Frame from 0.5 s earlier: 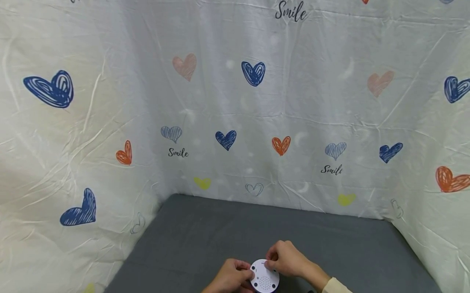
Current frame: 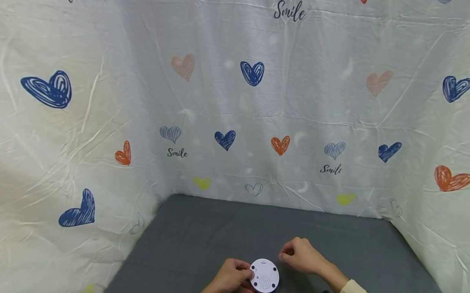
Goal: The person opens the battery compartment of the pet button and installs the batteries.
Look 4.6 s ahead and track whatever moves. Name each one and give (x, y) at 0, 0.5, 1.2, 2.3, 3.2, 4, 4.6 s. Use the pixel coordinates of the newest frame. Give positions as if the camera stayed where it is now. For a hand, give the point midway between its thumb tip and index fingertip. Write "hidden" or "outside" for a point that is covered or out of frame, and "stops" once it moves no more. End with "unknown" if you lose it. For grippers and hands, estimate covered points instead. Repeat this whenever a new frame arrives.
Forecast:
round pink and white pet button: (264, 276) (265, 276) (264, 275) (266, 248) (268, 246) (266, 264) (266, 270)
left hand: (240, 270) (240, 271) (240, 270) (242, 241) (242, 244) (240, 261) (239, 268)
right hand: (265, 255) (269, 271) (260, 276) (262, 246) (266, 247) (265, 263) (266, 270)

